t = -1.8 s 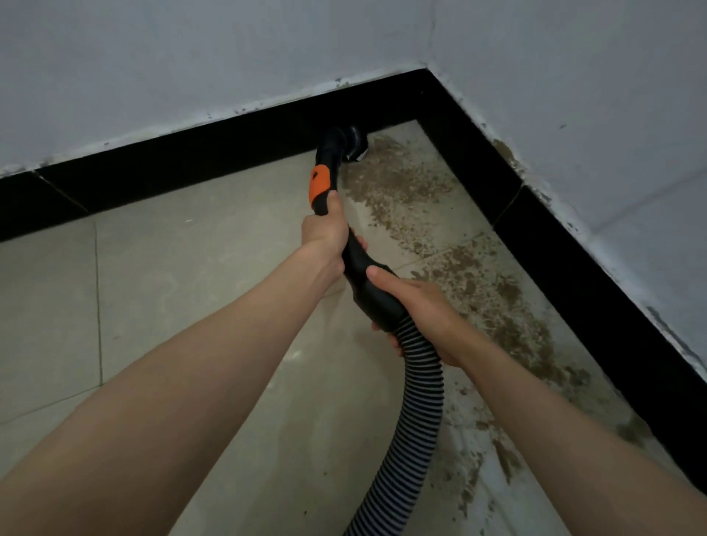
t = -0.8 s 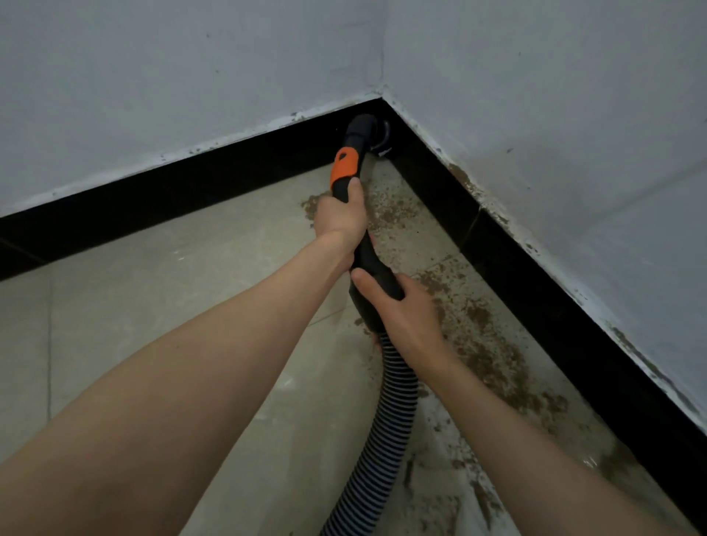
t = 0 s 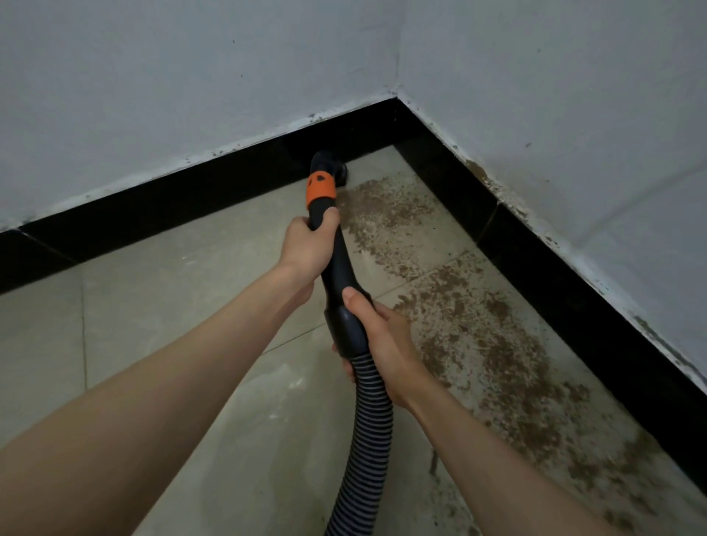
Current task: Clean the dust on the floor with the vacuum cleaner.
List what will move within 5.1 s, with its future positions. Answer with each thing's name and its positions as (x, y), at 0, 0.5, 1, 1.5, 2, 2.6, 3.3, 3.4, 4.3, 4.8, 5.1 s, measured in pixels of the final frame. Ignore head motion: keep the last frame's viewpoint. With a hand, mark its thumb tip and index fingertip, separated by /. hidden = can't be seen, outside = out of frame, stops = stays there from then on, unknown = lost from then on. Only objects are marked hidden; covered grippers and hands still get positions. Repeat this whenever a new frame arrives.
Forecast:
black and orange vacuum wand with ribbed hose: (337, 271) (298, 292) (317, 307) (357, 276) (386, 250) (380, 251) (381, 266) (382, 273) (286, 312) (310, 321) (342, 299)
left hand: (329, 205)/(327, 221) (280, 216)/(282, 239) (291, 228)/(299, 261) (336, 198)/(342, 234) (361, 177)/(364, 211) (362, 177)/(363, 210) (381, 188)/(384, 222) (384, 193)/(390, 229) (269, 215)/(289, 256) (296, 233)/(312, 273) (330, 210)/(335, 246)
right hand: (340, 289)/(335, 319) (301, 326)/(311, 341) (327, 343)/(341, 359) (368, 301)/(380, 320) (400, 270)/(409, 291) (394, 266)/(400, 287) (385, 284)/(383, 316) (387, 291)/(385, 324) (285, 342)/(305, 364) (313, 355)/(329, 383) (344, 323)/(356, 354)

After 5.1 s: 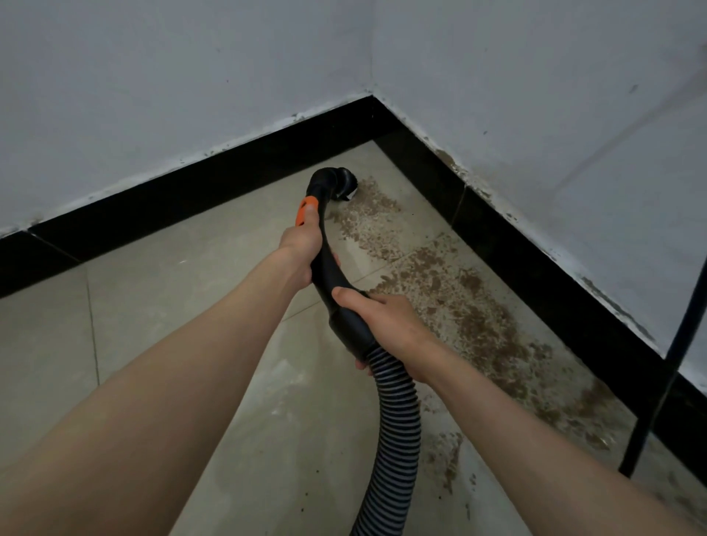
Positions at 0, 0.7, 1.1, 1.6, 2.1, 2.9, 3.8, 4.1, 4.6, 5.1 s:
black and orange vacuum wand with ribbed hose: (328, 276) (365, 256) (379, 283) (369, 298) (283, 327) (351, 275) (361, 287) (346, 293) (265, 339) (331, 312)
left hand: (314, 199)/(321, 232) (367, 180)/(362, 213) (387, 207)/(383, 238) (371, 212)/(376, 252) (266, 246)/(285, 283) (344, 200)/(351, 234) (366, 209)/(367, 246) (353, 210)/(351, 247) (257, 254)/(277, 291) (325, 231)/(336, 268)
right hand: (329, 294)/(342, 322) (367, 269)/(367, 299) (381, 301)/(386, 334) (368, 322)/(377, 354) (283, 358)/(308, 386) (351, 293)/(366, 320) (361, 310)/(371, 349) (343, 321)/(353, 359) (258, 383)/(290, 415) (329, 344)/(349, 377)

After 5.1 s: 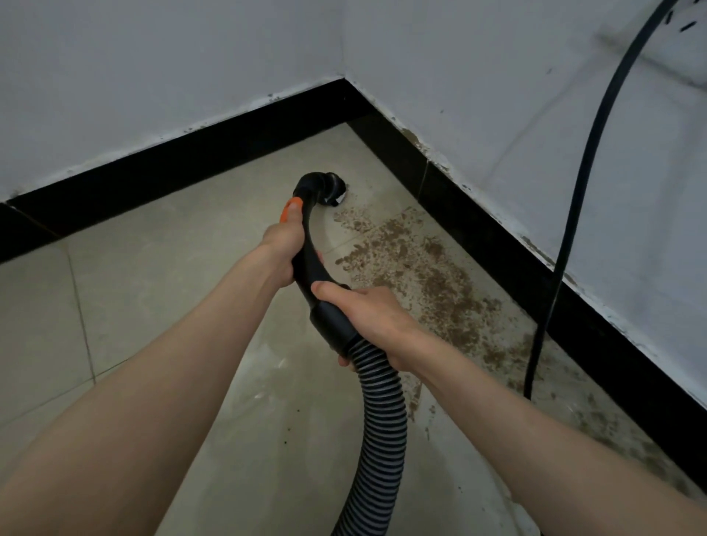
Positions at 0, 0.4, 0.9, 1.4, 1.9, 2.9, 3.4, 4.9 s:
black and orange vacuum wand with ribbed hose: (307, 267) (337, 251) (314, 261) (291, 308) (351, 283) (321, 335) (365, 308) (291, 329)
left hand: (301, 199)/(311, 232) (337, 184)/(342, 218) (310, 185)/(319, 222) (275, 233)/(297, 270) (337, 211)/(350, 244) (296, 258)/(325, 293) (348, 232)/(362, 265) (277, 231)/(299, 277)
right hand: (306, 289)/(324, 319) (335, 266)/(348, 298) (314, 282)/(332, 311) (291, 336)/(318, 365) (356, 310)/(372, 341) (330, 366)/(359, 391) (372, 337)/(389, 363) (290, 368)/(304, 398)

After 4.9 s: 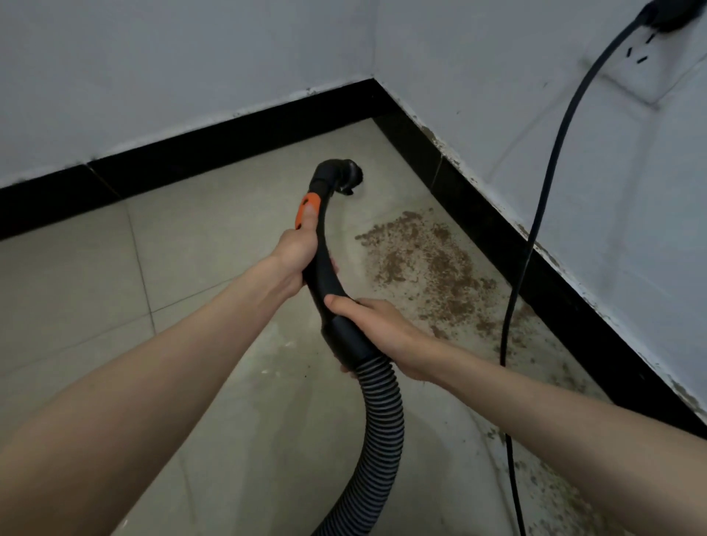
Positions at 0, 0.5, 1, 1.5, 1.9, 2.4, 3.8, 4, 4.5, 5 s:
black and orange vacuum wand with ribbed hose: (320, 276) (281, 310) (258, 341) (246, 345) (255, 349) (280, 338) (361, 307) (364, 315) (372, 333) (330, 304)
left hand: (314, 200)/(327, 240) (270, 238)/(288, 271) (270, 266)/(277, 299) (263, 264)/(270, 294) (268, 272)/(274, 298) (296, 263)/(300, 290) (393, 235)/(390, 254) (401, 244)/(400, 266) (420, 267)/(414, 289) (368, 231)/(365, 256)
right hand: (321, 300)/(328, 327) (279, 327)/(288, 353) (246, 368)/(249, 381) (300, 267)/(300, 286) (285, 246)/(276, 259) (310, 241)/(304, 252) (406, 219)/(392, 233) (412, 228)/(397, 241) (432, 248)/(413, 259) (385, 211)/(369, 224)

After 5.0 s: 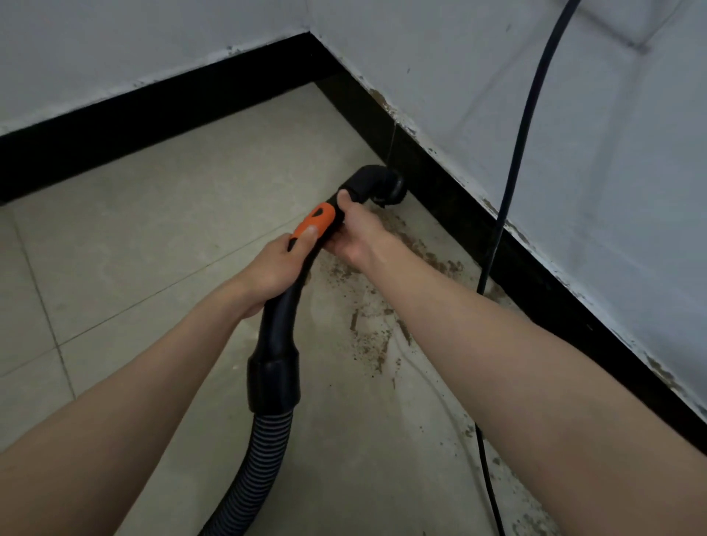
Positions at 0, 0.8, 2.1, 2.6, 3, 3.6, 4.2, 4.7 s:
black and orange vacuum wand with ribbed hose: (279, 312) (274, 313) (265, 273) (268, 258) (287, 264) (314, 310) (304, 330) (226, 235)
left hand: (315, 222)/(315, 253) (312, 229)/(313, 260) (287, 188)/(292, 219) (291, 175)/(299, 207) (317, 180)/(322, 210) (358, 230)/(358, 255) (360, 245)/(356, 270) (231, 109)/(250, 160)
right hand: (335, 195)/(319, 211) (331, 207)/(320, 222) (301, 166)/(294, 185) (302, 159)/(298, 176) (329, 166)/(324, 180) (370, 210)/(357, 226) (385, 229)/(366, 240) (216, 270)/(203, 312)

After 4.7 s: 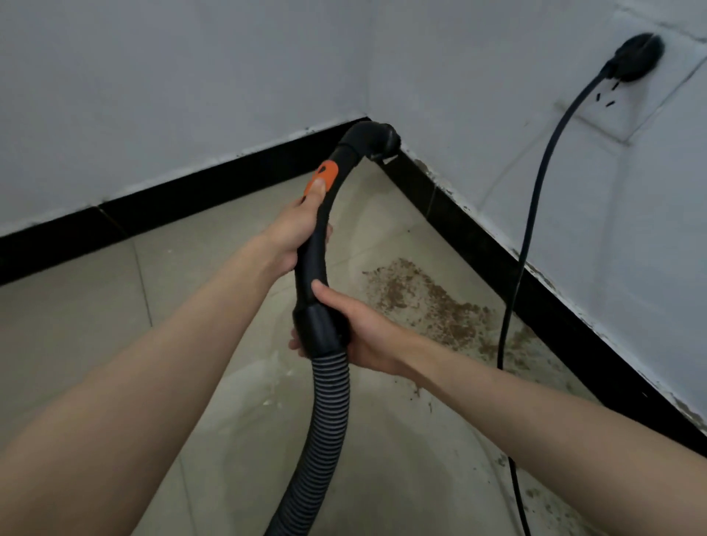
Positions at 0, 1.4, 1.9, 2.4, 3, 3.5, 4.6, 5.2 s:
black and orange vacuum wand with ribbed hose: (312, 263) (383, 310) (343, 336) (292, 359) (324, 367) (367, 351) (332, 381) (370, 359)
left hand: (323, 177)/(331, 212) (379, 247)/(375, 272) (342, 259)/(352, 294) (284, 284)/(304, 320) (323, 300)/(331, 334) (368, 285)/(373, 320) (325, 310)/(335, 339) (370, 292)/(372, 322)
right hand: (305, 287)/(292, 318) (388, 322)/(389, 348) (346, 357)/(348, 392) (286, 387)/(289, 423) (324, 392)/(336, 437) (368, 372)/(373, 420) (335, 407)/(346, 466) (374, 381)/(376, 437)

